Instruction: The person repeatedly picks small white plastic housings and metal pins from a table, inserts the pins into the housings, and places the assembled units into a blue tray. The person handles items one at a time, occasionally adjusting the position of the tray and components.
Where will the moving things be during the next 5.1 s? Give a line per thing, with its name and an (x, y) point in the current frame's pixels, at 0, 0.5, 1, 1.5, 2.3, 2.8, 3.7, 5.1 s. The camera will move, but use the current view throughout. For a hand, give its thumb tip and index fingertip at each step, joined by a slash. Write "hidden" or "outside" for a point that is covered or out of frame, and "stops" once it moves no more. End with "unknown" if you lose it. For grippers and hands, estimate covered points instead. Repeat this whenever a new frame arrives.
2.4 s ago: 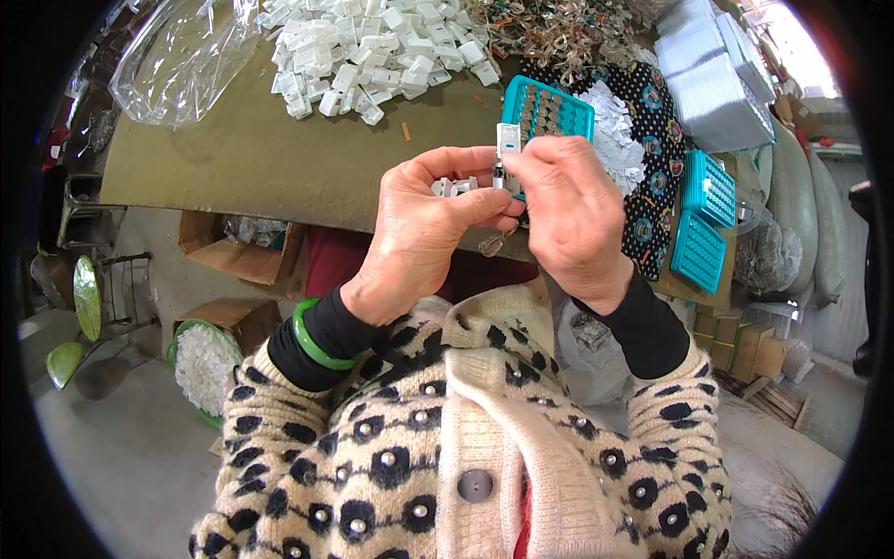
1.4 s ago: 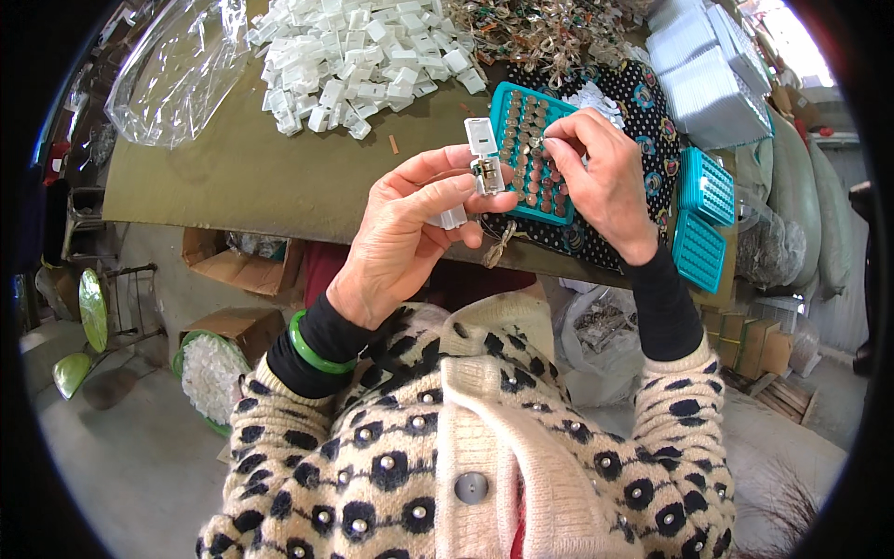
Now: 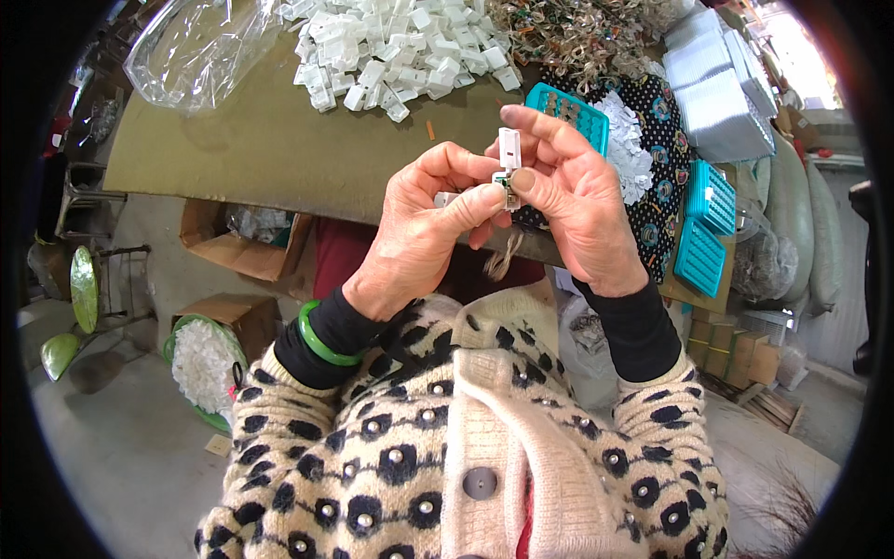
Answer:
white plastic hinged housing: (510, 170) (530, 173) (532, 184) (523, 207) (501, 211) (520, 220) (513, 222) hidden
white plastic hinged housing: (447, 201) (496, 214) hidden hidden (457, 219) (473, 218) (455, 223) hidden
small circuit board with LED wire: (501, 259) (511, 265) (520, 269) (495, 267) (507, 263) (525, 260) hidden hidden
small white plastic tab: hidden hidden hidden hidden (610, 215) (630, 219) (520, 208) hidden
left hand: (495, 187)/(491, 173) (506, 176)/(512, 166) (512, 179)/(510, 171) (496, 186)/(498, 206) (490, 211)/(493, 190) (507, 214)/(521, 195) (497, 210)/(510, 200) (202, 12)/outside
right hand: (517, 159)/(508, 117) (549, 159)/(548, 146) (527, 197)/(537, 171) (507, 201)/(519, 180) (614, 222)/(620, 220) (635, 221)/(634, 217) (531, 223)/(534, 214) (601, 175)/(608, 172)

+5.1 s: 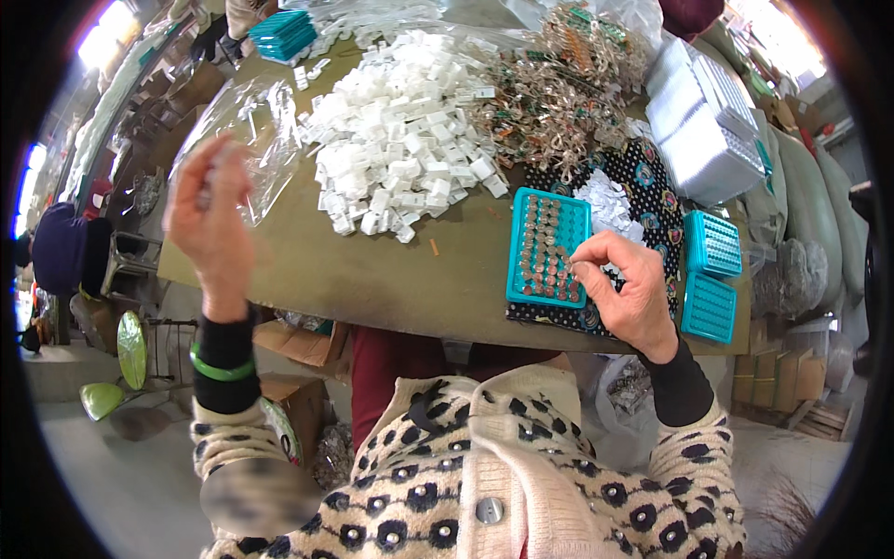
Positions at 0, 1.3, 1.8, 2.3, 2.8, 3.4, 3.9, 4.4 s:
small circuit board with LED wire: hidden (494, 140) (451, 203) (442, 224) (454, 245) (464, 279) (467, 324) (443, 336)
left hand: (231, 159)/(227, 141) (442, 215)/(452, 206) (431, 212)/(437, 207) (421, 222)/(432, 218) (422, 246)/(433, 242) (434, 268)/(447, 280) (442, 317)/(449, 326) (420, 322)/(433, 329)
right hand: (577, 266)/(583, 263) (509, 132)/(499, 139) (493, 164)/(470, 188) (457, 239)/(445, 203) (463, 252)/(474, 238) (485, 281)/(480, 274) (492, 315)/(492, 318) (457, 334)/(451, 329)

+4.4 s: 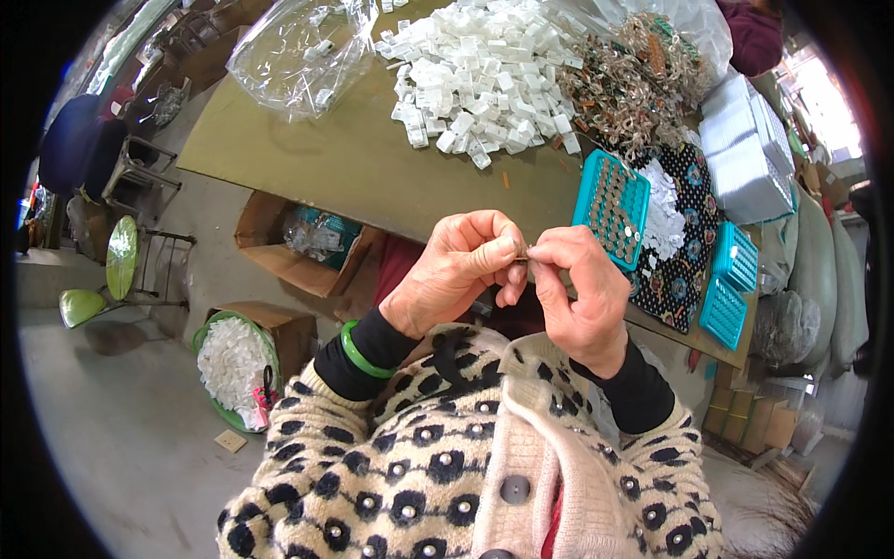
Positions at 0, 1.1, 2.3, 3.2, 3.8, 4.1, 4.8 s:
small circuit board with LED wire: (524, 257) (536, 196) (560, 227) (536, 220) (536, 239) (536, 249) (542, 245)
white plastic hinged housing: hidden (516, 169) (551, 202) (523, 200) (522, 208) (521, 198) (561, 219)
left hand: (507, 236)/(513, 250) (516, 188)/(509, 164) (548, 237)/(545, 210) (528, 229)/(521, 211) (524, 219)/(515, 199) (517, 207)/(524, 197) (552, 240)/(555, 220)
right hand: (535, 260)/(538, 250) (547, 202)/(546, 195) (569, 230)/(566, 231) (549, 228)/(553, 222) (545, 229)/(551, 226) (534, 233)/(542, 234) (555, 236)/(555, 228)

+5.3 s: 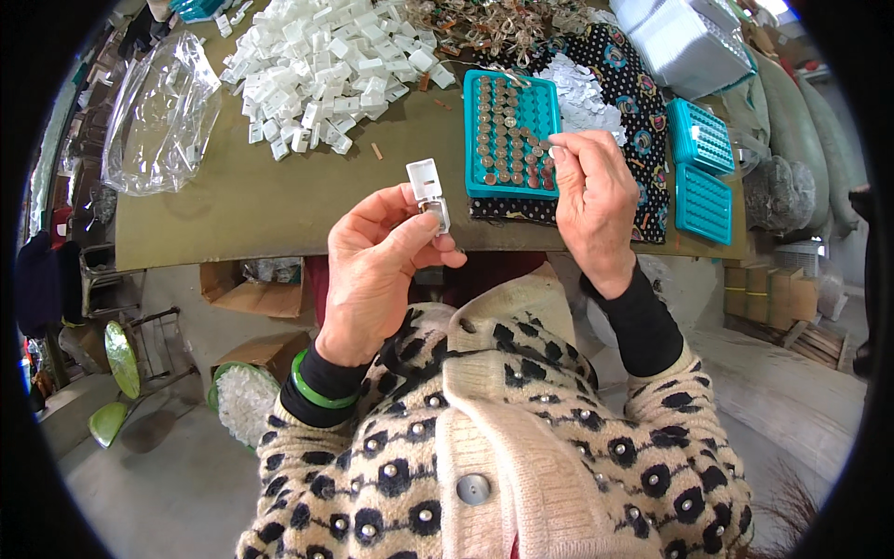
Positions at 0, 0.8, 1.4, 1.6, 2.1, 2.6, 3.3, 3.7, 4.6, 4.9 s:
small circuit board with LED wire: (429, 208) (458, 189) hidden hidden hidden hidden (490, 230) (493, 230) (465, 204) (443, 195)
white plastic hinged housing: (429, 197) (461, 176) (471, 168) (481, 165) (492, 176) (478, 186) (480, 171) (484, 176) (472, 186) (451, 182)
silver button battery: hidden hidden (535, 146) (505, 177) (490, 192) (487, 189) (482, 184) (486, 190) hidden hidden
silver button battery: hidden hidden hidden hidden hidden hidden (551, 173) (497, 179) hidden hidden
left hand: (429, 211)/(434, 195) (453, 197)/(459, 171) (472, 195)/(471, 165) (483, 198)/(478, 169) (491, 206)/(486, 178) (475, 201)/(470, 192) (460, 191)/(472, 166) (463, 194)/(473, 174) (456, 213)/(457, 189) (429, 201)/(434, 187)
right hand: (553, 147)/(556, 139) (566, 141)/(563, 134) (550, 151)/(548, 146) (525, 185)/(525, 172) (507, 187)/(506, 178) (516, 193)/(511, 185) (561, 175)/(556, 163) (502, 182)/(507, 167) (477, 194)/(480, 167) (464, 164)/(450, 136)

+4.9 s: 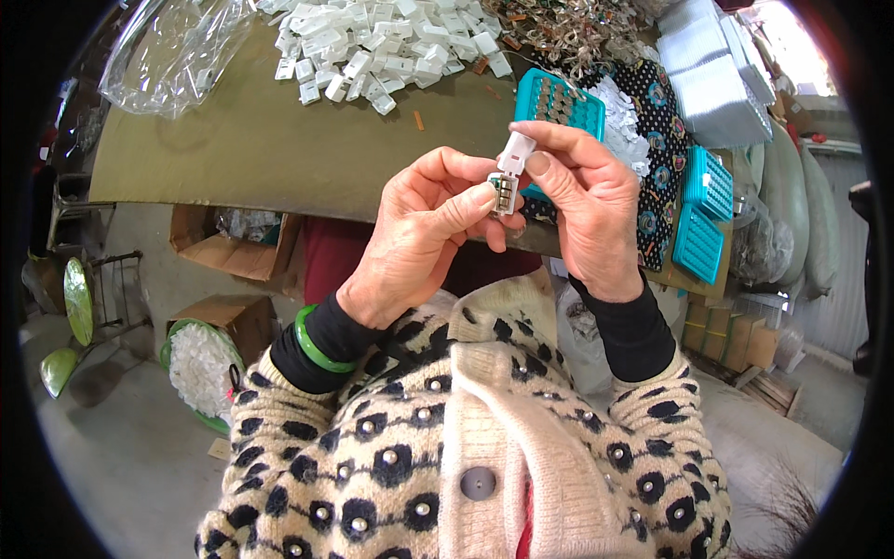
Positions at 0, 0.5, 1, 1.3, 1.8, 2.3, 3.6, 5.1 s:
white plastic hinged housing: (510, 172) (506, 177) (510, 204) (511, 208) (516, 206) (514, 212) (505, 211) (461, 170)
small white plastic tab: hidden hidden hidden hidden (604, 206) (582, 214) (509, 197) hidden
left hand: (486, 186)/(488, 173) (482, 187)/(487, 169) (482, 181)/(492, 183) (485, 186)/(487, 203) (504, 203)/(505, 185) (500, 205)/(502, 191) (487, 195)/(498, 184) (455, 152)/(458, 147)
right hand: (528, 158)/(517, 127) (522, 160)/(522, 143) (496, 205)/(506, 172) (490, 210)/(507, 176) (610, 211)/(614, 201) (589, 219)/(593, 215) (523, 203)/(524, 196) (517, 54)/(511, 43)

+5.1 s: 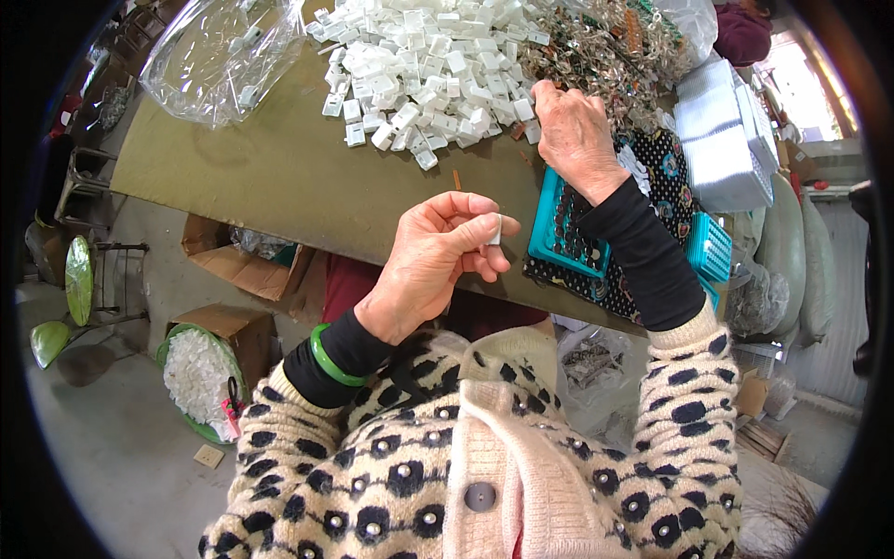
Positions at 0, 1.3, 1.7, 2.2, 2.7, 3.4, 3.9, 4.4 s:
white plastic hinged housing: (493, 231) (474, 181) (488, 207) (500, 248) (511, 293) hidden hidden hidden
small circuit board with LED wire: hidden (534, 173) (537, 196) (546, 220) (543, 255) (565, 254) (602, 260) (579, 207)
left hand: (490, 214)/(492, 209) (525, 189)/(522, 161) (528, 205)/(532, 188) (531, 232)/(535, 226) (522, 250)/(530, 257) (545, 215)/(543, 212) (514, 119)/(524, 115) (540, 209)/(545, 187)
right hand: (547, 119)/(544, 108) (549, 173)/(531, 167) (548, 205)/(552, 186) (553, 232)/(552, 217) (554, 255)/(556, 252) (580, 261)/(585, 258) (613, 262)/(605, 254) (591, 221)/(583, 210)

